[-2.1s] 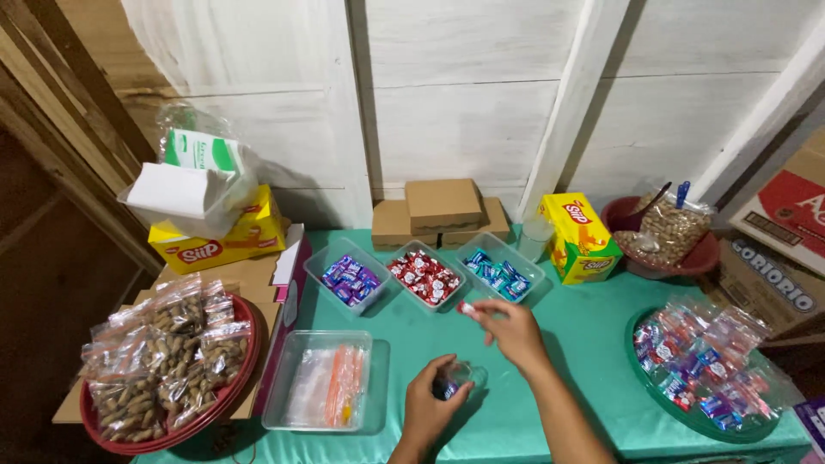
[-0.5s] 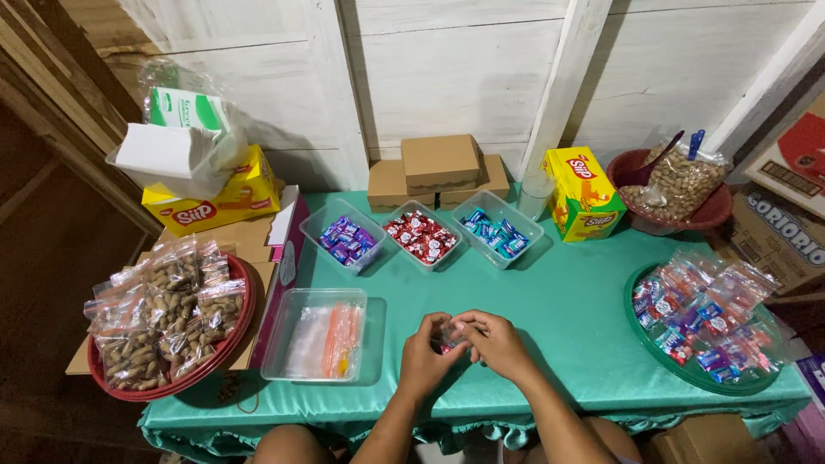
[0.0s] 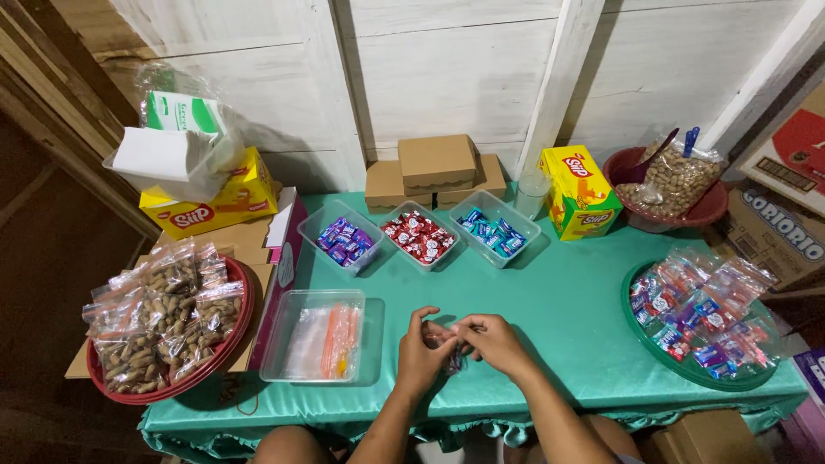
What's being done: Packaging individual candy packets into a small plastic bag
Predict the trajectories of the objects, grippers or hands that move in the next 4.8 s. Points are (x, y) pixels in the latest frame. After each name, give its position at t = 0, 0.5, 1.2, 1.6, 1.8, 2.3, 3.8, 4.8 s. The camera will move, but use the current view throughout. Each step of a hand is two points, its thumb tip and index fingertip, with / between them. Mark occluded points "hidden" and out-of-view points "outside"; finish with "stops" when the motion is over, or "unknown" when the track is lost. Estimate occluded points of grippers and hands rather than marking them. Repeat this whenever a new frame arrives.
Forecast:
small clear zip bag with candies: (450, 349) (452, 334) (450, 330) (452, 332) (453, 339) (452, 344) (445, 330) (445, 315)
red and white candy packet: (453, 339) (459, 342) (455, 339) (452, 339) (450, 347) (456, 348) (446, 332) (454, 320)
left hand: (458, 338)/(439, 312) (446, 328)/(437, 309) (441, 325)/(435, 308) (430, 319)/(435, 322) (434, 321)/(439, 325) (437, 323)/(442, 326) (420, 316)/(428, 321) (433, 323)/(417, 303)
right hand: (455, 329)/(453, 333) (459, 315)/(458, 314) (454, 326)/(456, 325) (455, 328)/(455, 326) (447, 328)/(447, 320) (445, 324)/(444, 322) (459, 314)/(465, 316) (449, 326)/(450, 311)

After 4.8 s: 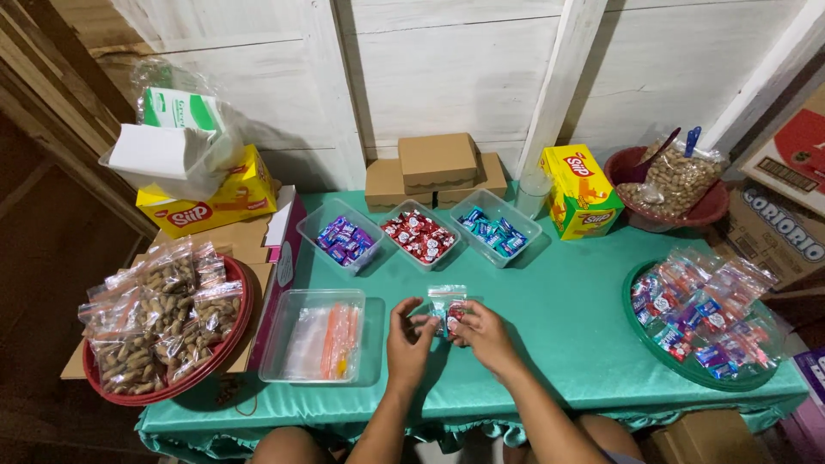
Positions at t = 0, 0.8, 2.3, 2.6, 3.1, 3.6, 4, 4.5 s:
small clear zip bag with candies: (446, 313) (447, 325) (452, 334) (451, 331) (448, 316) (443, 315) stops
red and white candy packet: (455, 318) (458, 327) (463, 336) (459, 337) (456, 327) (453, 316) (449, 309) (448, 311)
left hand: (434, 322)/(417, 302) (449, 333)/(434, 308) (436, 323)/(437, 323) (431, 320)/(434, 322) (444, 329)/(440, 310) (441, 325)/(442, 322) stops
right hand: (450, 325)/(450, 310) (466, 305)/(463, 304) (466, 312)/(461, 313) (466, 311)/(463, 313) (454, 322)/(457, 307) (447, 333)/(449, 315) (448, 325)/(450, 326) (449, 320)/(448, 324)

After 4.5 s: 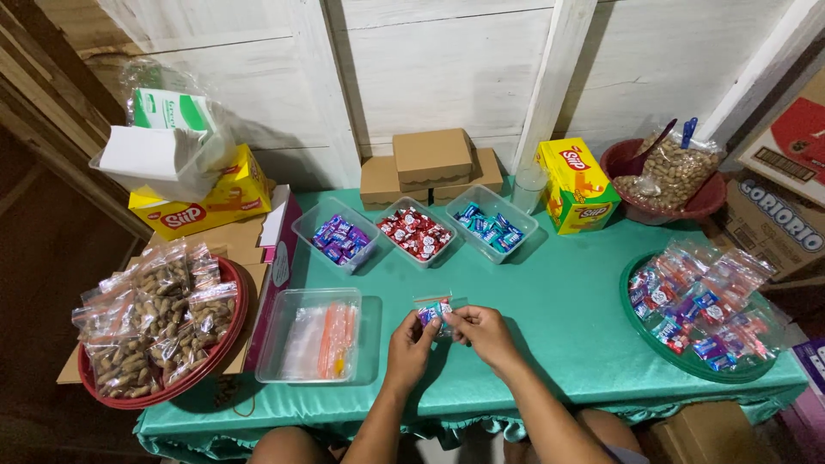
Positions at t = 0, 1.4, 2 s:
small clear zip bag with candies: (434, 313) (440, 319) (447, 326)

